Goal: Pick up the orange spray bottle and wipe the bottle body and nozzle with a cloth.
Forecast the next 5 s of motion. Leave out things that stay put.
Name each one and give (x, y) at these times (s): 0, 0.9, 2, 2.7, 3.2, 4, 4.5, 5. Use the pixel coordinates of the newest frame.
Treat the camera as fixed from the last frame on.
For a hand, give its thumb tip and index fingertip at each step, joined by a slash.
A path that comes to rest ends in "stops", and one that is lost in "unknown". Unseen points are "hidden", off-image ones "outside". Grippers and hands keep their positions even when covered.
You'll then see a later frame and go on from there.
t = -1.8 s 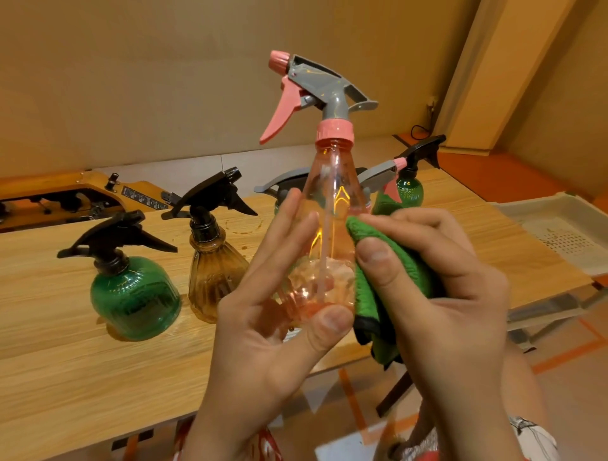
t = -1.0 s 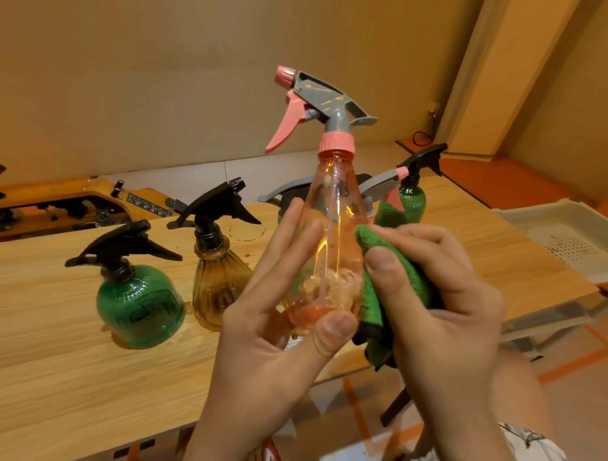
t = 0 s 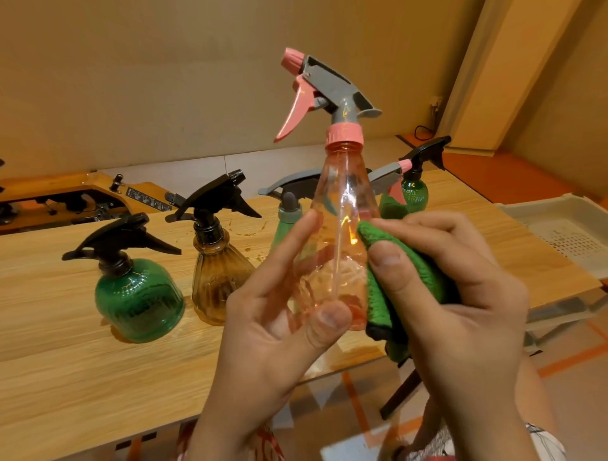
orange spray bottle with pink trigger: (340, 219) (323, 212) (342, 206) (323, 203) (333, 204) (335, 198) (330, 203) (328, 204)
green cloth with black trim: (404, 285) (375, 316) (388, 291) (375, 287) (382, 305) (404, 291) (383, 306) (393, 275)
left hand: (347, 290)/(314, 202) (333, 293)/(293, 201) (341, 291)/(312, 207) (331, 285)/(298, 203) (324, 284)/(310, 210) (341, 288)/(297, 199) (338, 287)/(293, 201) (332, 283)/(290, 200)
right hand: (382, 252)/(382, 222) (363, 287)/(376, 244) (363, 264)/(368, 220) (345, 259)/(356, 218) (362, 274)/(360, 242) (370, 262)/(374, 228) (356, 277)/(354, 243) (377, 250)/(384, 209)

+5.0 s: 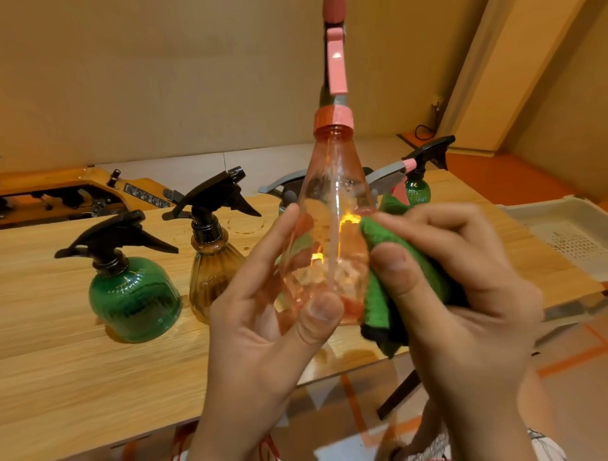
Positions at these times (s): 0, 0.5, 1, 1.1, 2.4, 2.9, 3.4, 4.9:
orange spray bottle with pink trigger: (333, 204) (319, 194) (333, 203) (327, 206) (321, 198) (329, 205) (325, 201) (323, 198)
green cloth with black trim: (399, 280) (387, 302) (407, 299) (396, 302) (366, 325) (389, 325) (395, 323) (375, 288)
left hand: (336, 288)/(292, 200) (324, 291)/(283, 192) (344, 309)/(304, 202) (346, 313)/(306, 207) (334, 297)/(297, 202) (308, 300)/(290, 203) (316, 292)/(300, 194) (328, 288)/(293, 198)
right hand: (382, 253)/(391, 211) (377, 268)/(373, 240) (379, 267)/(372, 237) (359, 273)/(361, 242) (348, 299)/(347, 284) (401, 286)/(387, 260) (381, 290)/(379, 264) (349, 262)/(353, 229)

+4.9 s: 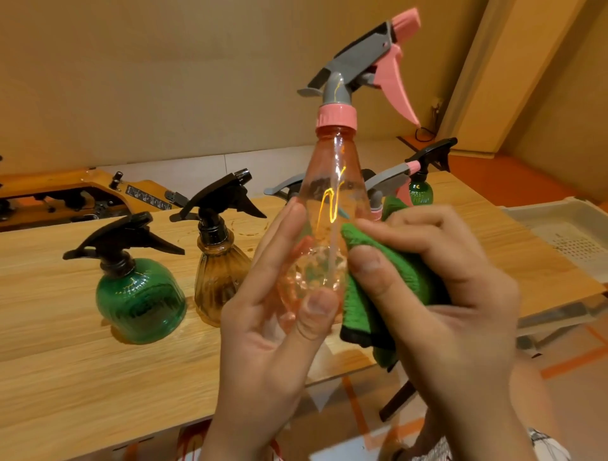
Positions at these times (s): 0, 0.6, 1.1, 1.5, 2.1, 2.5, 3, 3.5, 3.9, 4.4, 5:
orange spray bottle with pink trigger: (333, 200) (324, 205) (338, 204) (337, 200) (334, 204) (340, 205) (319, 199) (311, 195) (313, 197) (309, 190) (319, 200)
green cloth with black trim: (385, 288) (371, 299) (396, 290) (397, 291) (393, 285) (408, 270) (378, 288) (385, 280) (377, 270) (386, 285) (387, 275)
left hand: (339, 288)/(302, 200) (332, 286)/(295, 199) (350, 315)/(315, 215) (347, 302)/(308, 207) (344, 301)/(307, 212) (353, 304)/(315, 211) (335, 293)/(294, 207) (334, 297)/(287, 198) (336, 295)/(285, 200) (337, 304)/(287, 205) (347, 299)/(307, 206)
right hand: (359, 263)/(362, 230) (346, 278)/(355, 230) (379, 258)/(373, 227) (379, 265)/(387, 229) (371, 264)/(384, 221) (377, 239)/(393, 209) (370, 283)/(379, 227) (379, 261)/(386, 216) (368, 271)/(371, 208) (369, 267)/(375, 208) (373, 254)/(375, 201)

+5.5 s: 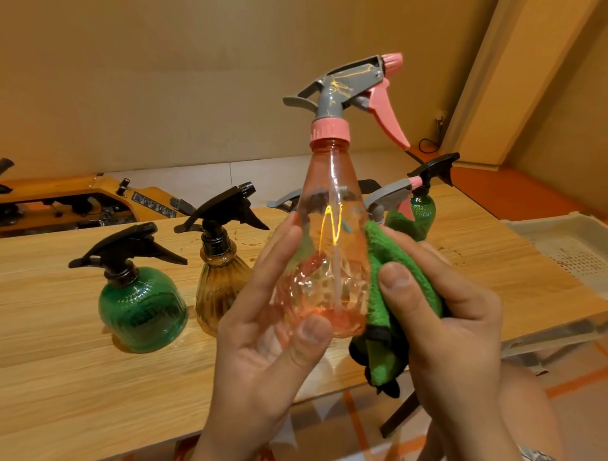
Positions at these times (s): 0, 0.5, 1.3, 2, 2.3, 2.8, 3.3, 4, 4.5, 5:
orange spray bottle with pink trigger: (330, 217) (324, 213) (342, 223) (321, 225) (313, 223) (303, 215) (303, 221) (319, 229) (293, 199) (297, 191)
green cloth with black trim: (391, 302) (382, 304) (393, 295) (392, 306) (382, 313) (390, 288) (395, 305) (410, 291) (382, 282) (378, 276)
left hand: (334, 315)/(301, 224) (343, 316)/(312, 226) (347, 306)/(317, 226) (360, 333)/(293, 217) (345, 314)/(296, 207) (353, 317)/(301, 204) (363, 324)/(323, 208) (353, 328)/(331, 222) (327, 303)/(319, 193) (330, 251)/(297, 165)
right hand: (394, 270)/(383, 224) (370, 289)/(369, 237) (391, 269)/(386, 228) (388, 283)/(383, 235) (379, 294)/(374, 242) (381, 254)/(372, 210) (383, 275)/(385, 213) (423, 230)/(410, 189) (372, 252)/(390, 186) (334, 260)/(338, 206)

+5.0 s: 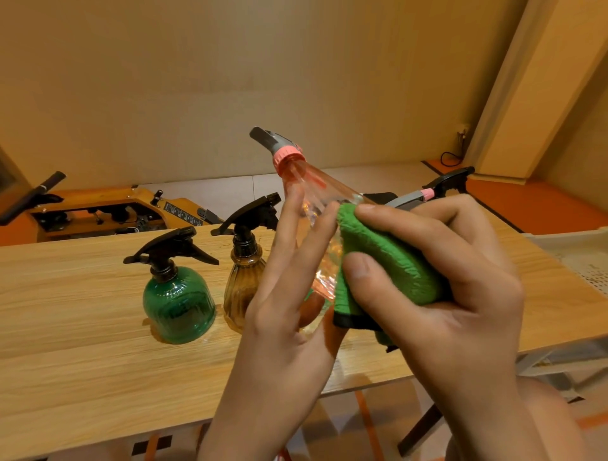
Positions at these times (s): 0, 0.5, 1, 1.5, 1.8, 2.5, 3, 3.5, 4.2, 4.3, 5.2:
orange spray bottle with pink trigger: (318, 200) (333, 226) (323, 228) (315, 218) (311, 219) (307, 217) (311, 221) (335, 229) (406, 248) (423, 246) (486, 252)
green cloth with black trim: (385, 269) (404, 287) (398, 285) (383, 270) (383, 269) (351, 306) (369, 293) (396, 283) (475, 306) (491, 309) (541, 308)
left hand: (346, 251)/(319, 178) (360, 310)/(329, 206) (343, 278)/(294, 191) (334, 280)/(292, 193) (327, 283)/(277, 187) (325, 277)/(258, 185) (326, 278)/(264, 191) (346, 309)/(319, 241) (406, 308)/(375, 237) (420, 309)/(393, 243) (491, 303)/(474, 246)
right hand: (349, 255)/(352, 211) (408, 248)/(405, 210) (411, 246)/(393, 205) (376, 245)/(376, 190) (378, 249)/(385, 196) (345, 292)/(373, 246) (371, 276)/(391, 227) (396, 238)/(381, 204) (468, 272)/(449, 229) (473, 270)/(466, 230) (515, 285)/(529, 252)

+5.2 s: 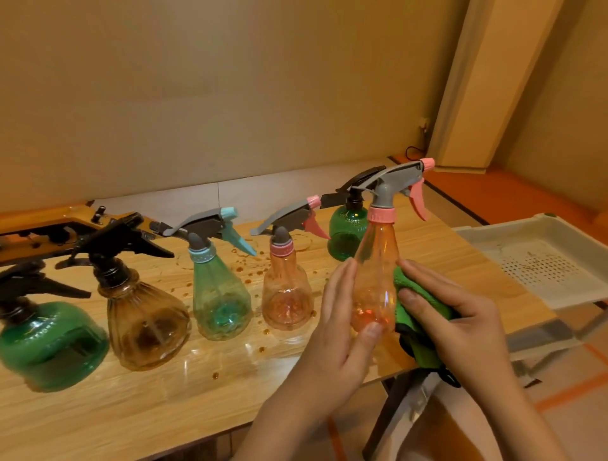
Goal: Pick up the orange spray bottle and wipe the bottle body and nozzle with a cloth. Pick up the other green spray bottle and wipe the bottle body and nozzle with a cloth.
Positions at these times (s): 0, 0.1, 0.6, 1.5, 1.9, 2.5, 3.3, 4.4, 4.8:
orange spray bottle with pink trigger: (376, 261) (372, 261) (354, 264) (349, 269) stops
green cloth with black trim: (422, 321) (415, 316) (393, 311) (387, 317) (430, 303) (447, 220) (415, 208) outside (380, 33)
green spray bottle with black trigger: (350, 226) (350, 226) (350, 226) (350, 226) (350, 226) (350, 226) (359, 227) (412, 17) (275, 166)
left hand: (381, 318)/(359, 256) (378, 315)/(353, 257) (366, 311)/(343, 255) (339, 309)/(332, 264) (389, 283)/(390, 228) (385, 137)/(416, 114) (361, 181)/(383, 152) outside outside
right hand: (401, 296)/(408, 260) (395, 296)/(400, 258) (373, 294)/(378, 266) (373, 295)/(372, 271) (409, 274)/(411, 248) (436, 188)/(444, 165) (406, 181)/(410, 165) outside outside

